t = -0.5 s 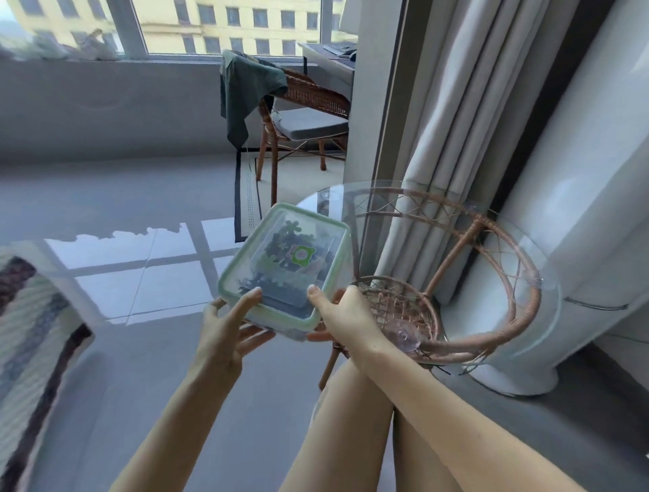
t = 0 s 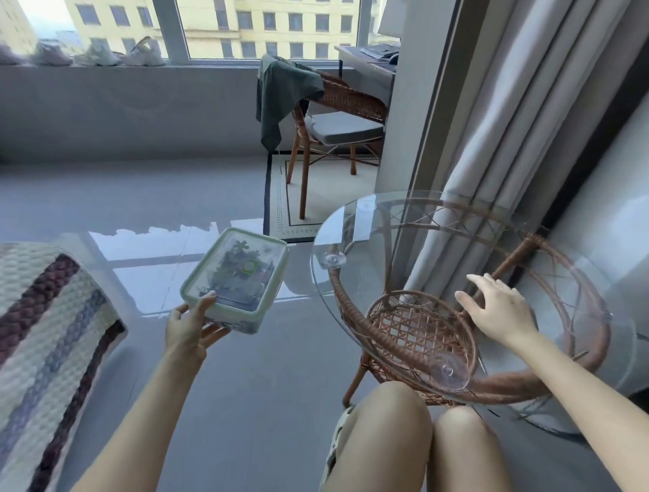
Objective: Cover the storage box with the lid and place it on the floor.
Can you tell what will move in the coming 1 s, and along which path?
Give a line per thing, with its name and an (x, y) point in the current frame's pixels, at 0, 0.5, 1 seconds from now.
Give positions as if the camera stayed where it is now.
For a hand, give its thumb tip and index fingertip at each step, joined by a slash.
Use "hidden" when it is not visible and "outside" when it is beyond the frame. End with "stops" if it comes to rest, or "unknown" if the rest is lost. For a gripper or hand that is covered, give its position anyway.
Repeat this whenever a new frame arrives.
clear storage box with green-rimmed lid: (236, 277) (331, 298) (407, 306)
left hand: (216, 294)/(205, 300) (307, 306)/(304, 310) (384, 296)/(380, 305)
right hand: (458, 294)/(470, 278) (472, 291)/(482, 274) (469, 286)/(482, 271)

